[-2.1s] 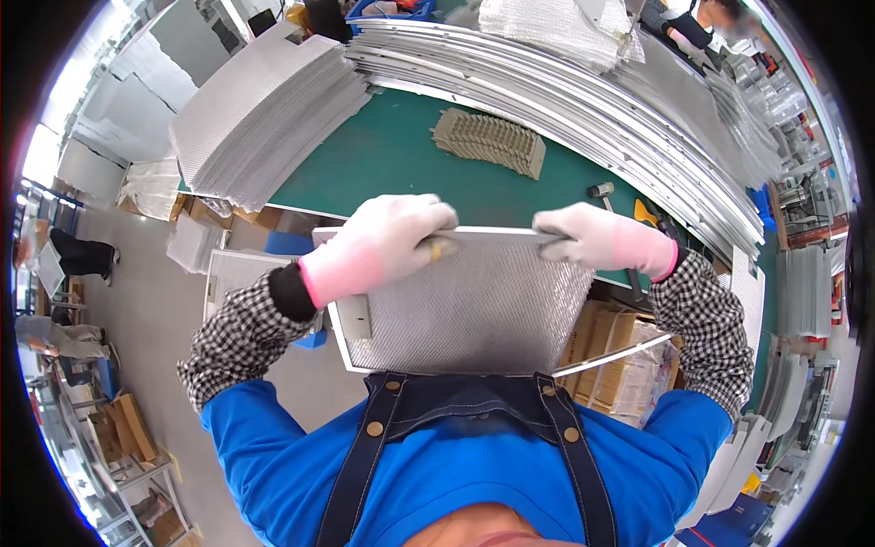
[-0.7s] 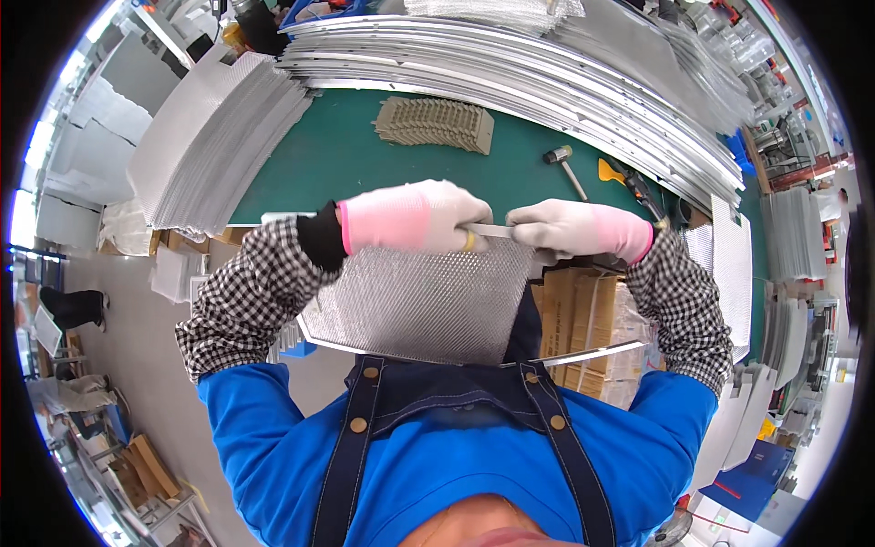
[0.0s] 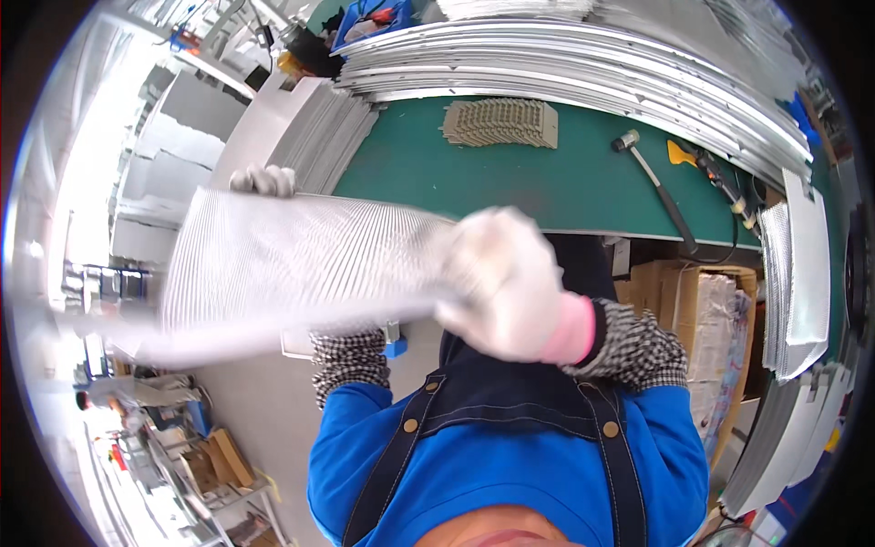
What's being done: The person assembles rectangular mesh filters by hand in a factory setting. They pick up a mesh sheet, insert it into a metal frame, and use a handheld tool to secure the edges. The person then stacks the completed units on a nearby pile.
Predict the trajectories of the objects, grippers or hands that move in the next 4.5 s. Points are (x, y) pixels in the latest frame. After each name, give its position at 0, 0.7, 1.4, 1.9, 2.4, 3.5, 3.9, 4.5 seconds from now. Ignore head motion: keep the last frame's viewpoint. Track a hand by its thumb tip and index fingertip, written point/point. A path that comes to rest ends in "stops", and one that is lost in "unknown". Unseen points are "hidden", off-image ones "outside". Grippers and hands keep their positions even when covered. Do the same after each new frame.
aluminium-framed mesh filter: (321, 267) (394, 261) (427, 236) (428, 257) (415, 243) (415, 276) (402, 264) (457, 148)
yellow plastic scraper: (681, 155) (681, 155) (681, 155) (703, 205) (659, 148) (522, 226) (531, 224) (676, 173)
left hand: (226, 200)/(246, 179) (293, 155)/(308, 177) (374, 131)/(378, 153) (360, 148)/(365, 166) (366, 134)/(375, 158) (376, 155)/(397, 171) (359, 156)/(379, 170) (329, 138)/(350, 116)
right hand: (434, 303)/(420, 256) (456, 344)/(449, 300) (693, 173)/(695, 169) (700, 189)/(694, 179) (670, 157)/(670, 149) (557, 250)/(538, 223) (579, 245)/(559, 220) (546, 240)/(555, 152)

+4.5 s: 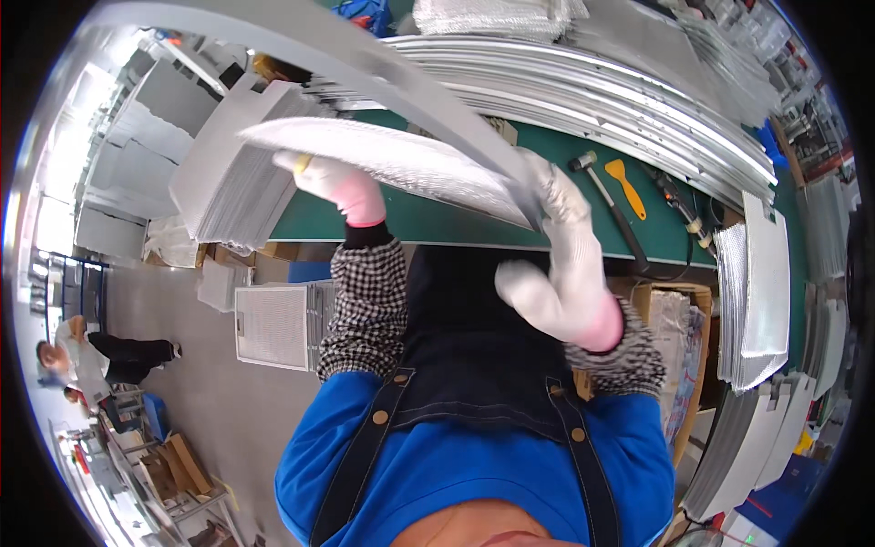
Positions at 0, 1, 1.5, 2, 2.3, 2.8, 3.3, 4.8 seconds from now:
aluminium-framed mesh filter: (410, 164) (500, 202) (390, 283) (418, 271) (444, 276) (491, 280) (505, 290) (475, 299)
left hand: (289, 148)/(310, 126) (404, 169)/(421, 176) (430, 118)/(429, 105) (428, 161)/(420, 144) (467, 176)/(464, 154) (492, 183)/(488, 160) (506, 192)/(494, 171) (451, 183)/(452, 165)
right hand: (490, 256)/(502, 172) (625, 146)/(619, 131) (449, 149)/(443, 124) (444, 142)/(454, 136) (516, 175)/(494, 159) (523, 173)/(522, 162) (572, 176)/(567, 178) (487, 173)/(487, 164)

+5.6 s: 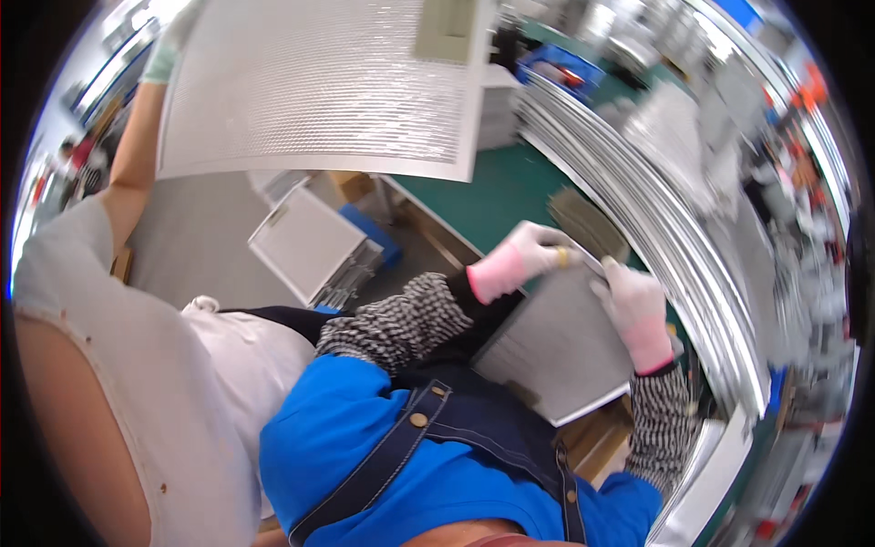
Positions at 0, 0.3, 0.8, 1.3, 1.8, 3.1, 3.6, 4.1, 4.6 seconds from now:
aluminium-framed mesh filter: (558, 342) (604, 350) (644, 389) (641, 389) (641, 389) (641, 389) (641, 389) (611, 351) (529, 321)
aluminium-framed mesh filter: (325, 75) (325, 75) (325, 75) (325, 75) outside hidden (750, 347) (525, 269) (646, 169)
left hand: (577, 259)/(573, 256) (592, 275)/(590, 268) (616, 282)/(619, 287) (619, 200)/(606, 178) outside (742, 84)/(727, 36) (663, 433)/(756, 412) (589, 536)/(661, 459) (753, 343)/(769, 294)
right hand: (595, 280)/(608, 272) (607, 301)/(620, 283) (613, 324)/(631, 313) (732, 278)/(759, 253) (791, 224)/(789, 209) unknown

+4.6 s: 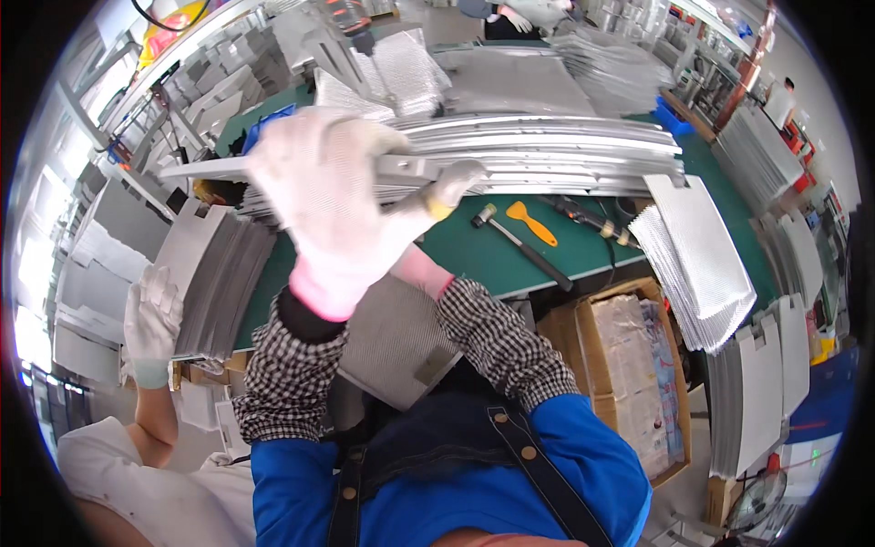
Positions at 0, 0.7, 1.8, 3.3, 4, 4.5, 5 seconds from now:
aluminium-framed mesh filter: (396, 335) (340, 319) (353, 317) stops
aluminium-framed mesh filter: (321, 167) (341, 212) (332, 221) (330, 214) (323, 220) stops
corded electric screwdriver: (591, 219) (591, 219) (578, 214) (306, 86) (327, 91) (362, 81) (369, 75)
left hand: (467, 174)/(393, 144) (487, 200)/(460, 182) (476, 227)/(445, 209) (461, 207)/(448, 208) (460, 200)/(445, 195) (458, 200)/(445, 195) (452, 203)/(439, 197)
right hand: (368, 259)/(360, 234) (390, 313)/(372, 284) (586, 237)/(588, 206) (382, 73)/(373, 106) (341, 84)/(341, 102) (456, 4)/(358, 79) outside/(370, 35)

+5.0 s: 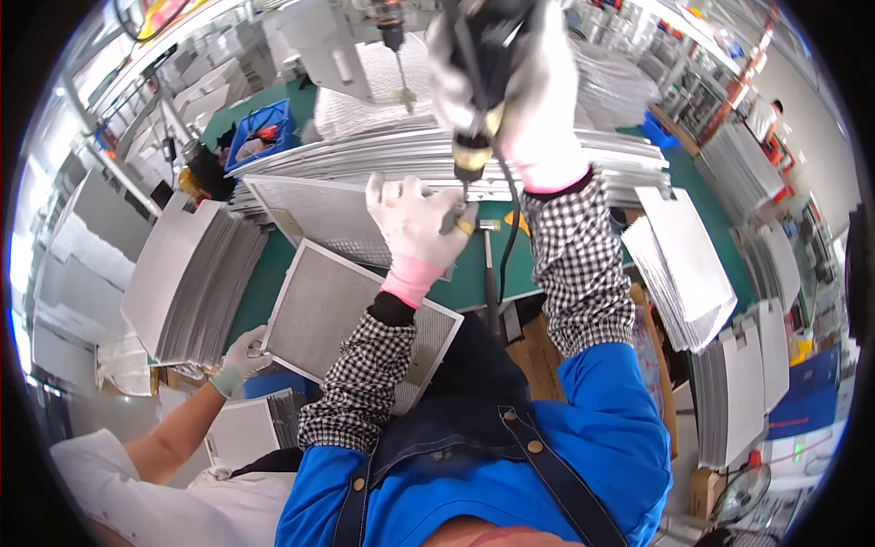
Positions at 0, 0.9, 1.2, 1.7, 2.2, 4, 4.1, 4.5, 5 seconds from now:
aluminium-framed mesh filter: (335, 219) (366, 245) (316, 329) (358, 299) (566, 201) hidden hidden hidden hidden
corded electric screwdriver: (485, 75) (570, 218) (578, 235) stops
small black-handled mallet: (489, 273) (489, 273) (489, 273) (489, 273) (489, 273) (489, 273) (489, 273) (492, 252) (523, 229)
notched metal mesh sheet: hidden hidden hidden hidden hidden (144, 308) (144, 308) (144, 308) (159, 274)
left hand: (469, 207)/(457, 201) (315, 371)/(247, 299) (135, 425)/(144, 394) (198, 439)/(204, 422) (588, 451)/(588, 423) (276, 314)/(253, 299) (279, 315)/(257, 299) (310, 308)/(288, 288) (232, 206)/(218, 192)
right hand: outside/(438, 31) (556, 211)/(568, 190) (468, 199)/(436, 175) (531, 317)/(488, 314) (673, 318)/(647, 283) (537, 26)/(533, 24) (515, 99)/(509, 99) (496, 282)/(482, 254) (550, 258)/(521, 239)

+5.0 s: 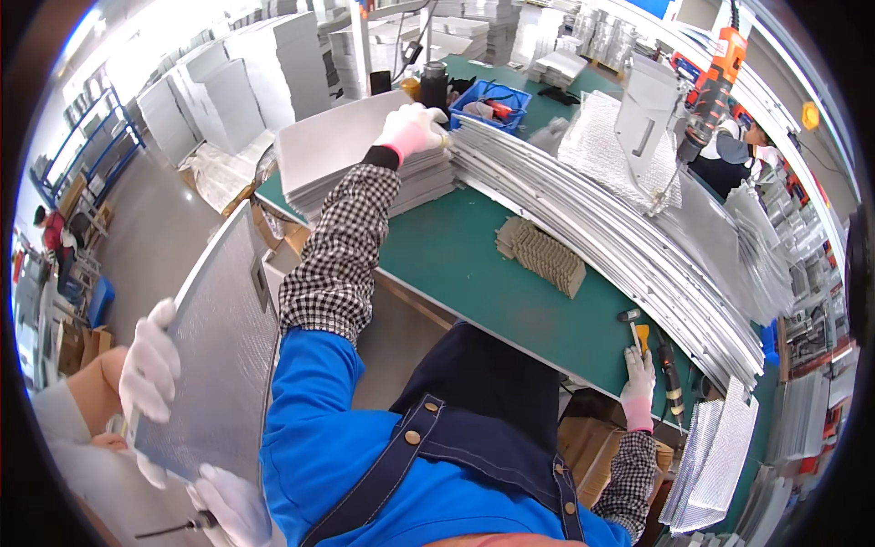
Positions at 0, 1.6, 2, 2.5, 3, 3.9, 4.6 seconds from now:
notched metal mesh sheet: (349, 137) (567, 326) (555, 324) (561, 325) (558, 329) (557, 334) (552, 333)
notched metal mesh sheet: hidden (688, 326) (543, 347) (551, 347) (547, 350) hidden hidden
notched metal mesh sheet: hidden hidden hidden hidden hidden (631, 166) (715, 218)
left hand: (451, 143)/(444, 122) (521, 215)/(561, 229) (526, 218)/(565, 237) (522, 219)/(562, 242) (517, 221)/(559, 239) (524, 238)/(554, 252) (526, 239)/(556, 253)
right hand: (635, 382)/(628, 351) (735, 364)/(732, 351) (594, 370)/(592, 356) (594, 376)/(592, 365) (592, 374)/(590, 365) (662, 163)/(679, 158) (739, 238)/(744, 223)

